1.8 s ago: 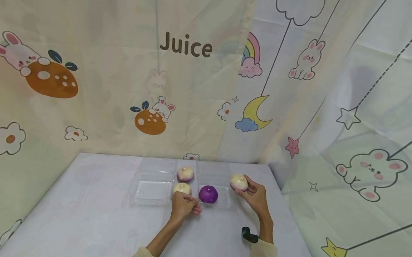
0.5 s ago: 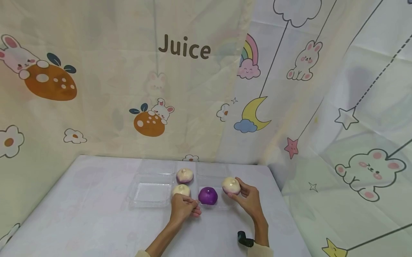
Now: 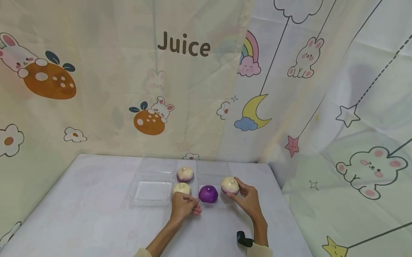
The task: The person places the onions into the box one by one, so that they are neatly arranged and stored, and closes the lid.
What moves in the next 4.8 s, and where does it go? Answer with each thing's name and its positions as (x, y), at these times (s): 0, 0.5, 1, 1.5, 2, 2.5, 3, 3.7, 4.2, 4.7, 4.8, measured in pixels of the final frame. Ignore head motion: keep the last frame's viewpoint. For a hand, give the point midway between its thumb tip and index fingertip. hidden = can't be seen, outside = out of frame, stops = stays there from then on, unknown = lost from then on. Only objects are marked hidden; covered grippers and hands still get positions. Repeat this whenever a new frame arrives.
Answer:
white and purple onion: (230, 186) (228, 188) (226, 189) (226, 190) (225, 190) (224, 190) stops
right hand: (233, 187) (231, 188) (229, 190) (227, 191) (227, 191) (226, 191) (225, 194) (228, 191) (229, 189) (236, 176) (239, 175)

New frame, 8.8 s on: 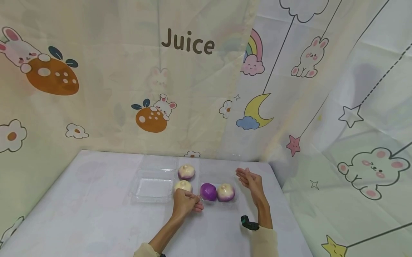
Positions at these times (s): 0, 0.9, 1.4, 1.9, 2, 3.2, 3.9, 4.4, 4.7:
right hand: (244, 170) (244, 172) (243, 174) (241, 176) (241, 176) (241, 179) (240, 182) stops

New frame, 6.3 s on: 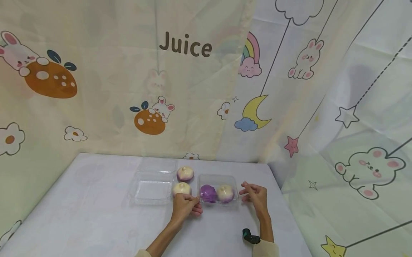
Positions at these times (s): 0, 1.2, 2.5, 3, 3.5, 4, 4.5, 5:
clear plastic clamshell box: (217, 190) (218, 191) (219, 191) (220, 189) (220, 185) (219, 181) stops
left hand: (201, 201) (201, 202) (202, 203) (203, 202) (203, 196) (202, 190) (201, 190) (190, 183)
right hand: (245, 185) (242, 206) (240, 207) (241, 206) (241, 201) (239, 195) (239, 194) (243, 194)

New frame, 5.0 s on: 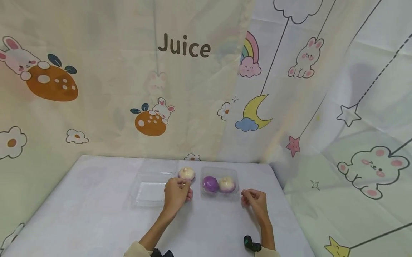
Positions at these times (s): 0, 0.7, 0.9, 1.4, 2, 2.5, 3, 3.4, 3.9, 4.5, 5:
left hand: (191, 184) (137, 176) (127, 184) (128, 192) (131, 194) stops
right hand: (245, 195) (246, 189) (246, 188) (242, 184) (235, 183) (220, 182) (206, 184) (199, 185) (191, 188) (186, 189) (185, 190)

